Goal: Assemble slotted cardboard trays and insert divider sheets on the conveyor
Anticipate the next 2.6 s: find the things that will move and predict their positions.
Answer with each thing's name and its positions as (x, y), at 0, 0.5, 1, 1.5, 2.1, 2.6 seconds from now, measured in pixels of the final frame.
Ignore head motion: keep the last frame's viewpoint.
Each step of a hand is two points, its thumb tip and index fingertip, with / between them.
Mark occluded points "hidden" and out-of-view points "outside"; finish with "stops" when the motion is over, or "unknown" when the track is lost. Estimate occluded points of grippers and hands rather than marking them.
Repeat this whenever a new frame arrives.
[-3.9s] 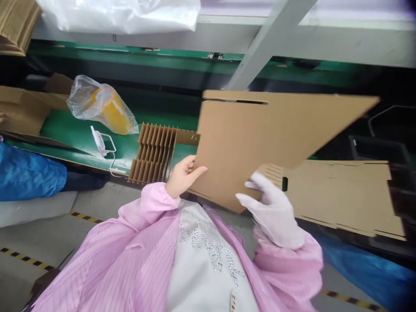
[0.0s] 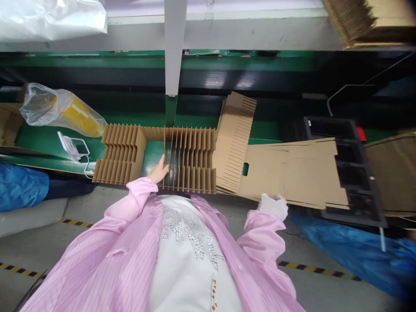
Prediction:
notched cardboard divider sheet: (164, 159) (164, 157) (163, 160) (161, 165) (163, 167) (165, 167)
left hand: (168, 166)/(164, 155) (166, 167)/(164, 158) (166, 193)/(162, 192) (155, 140)/(157, 132) (161, 140)/(162, 140) (157, 140)/(161, 140)
right hand: (265, 197)/(275, 197) (199, 157)/(200, 149) (165, 145)/(167, 146) (162, 147)/(166, 148) (162, 149)/(169, 152) unknown

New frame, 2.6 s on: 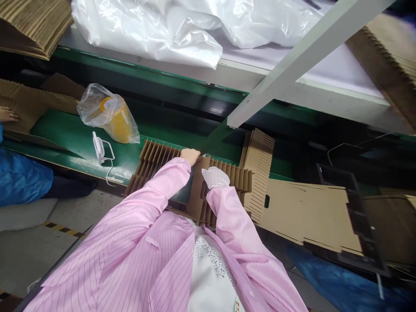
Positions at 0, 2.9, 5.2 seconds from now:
notched cardboard divider sheet: (198, 186) (205, 186) (200, 174)
left hand: (195, 157)/(197, 158) (195, 191)/(196, 184) unknown

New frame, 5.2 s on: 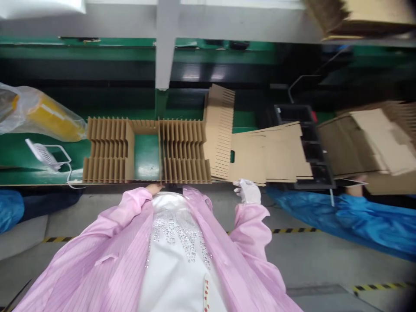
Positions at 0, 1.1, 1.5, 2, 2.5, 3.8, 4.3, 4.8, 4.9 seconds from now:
notched cardboard divider sheet: (249, 158) (267, 148) (175, 151) (187, 164) (162, 178) (166, 168) (172, 162) (177, 157) (173, 154)
thin cardboard scrap strip: hidden hidden hidden hidden hidden hidden (20, 187) (85, 174) (82, 176)

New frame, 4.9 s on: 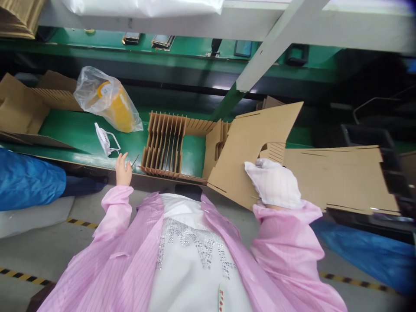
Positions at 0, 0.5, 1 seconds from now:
notched cardboard divider sheet: (247, 152) (240, 144) (223, 144)
left hand: (129, 162)/(129, 153) (206, 182)/(208, 179) (207, 183)/(205, 182)
right hand: (251, 166)/(251, 172) (243, 157)/(244, 162) unknown

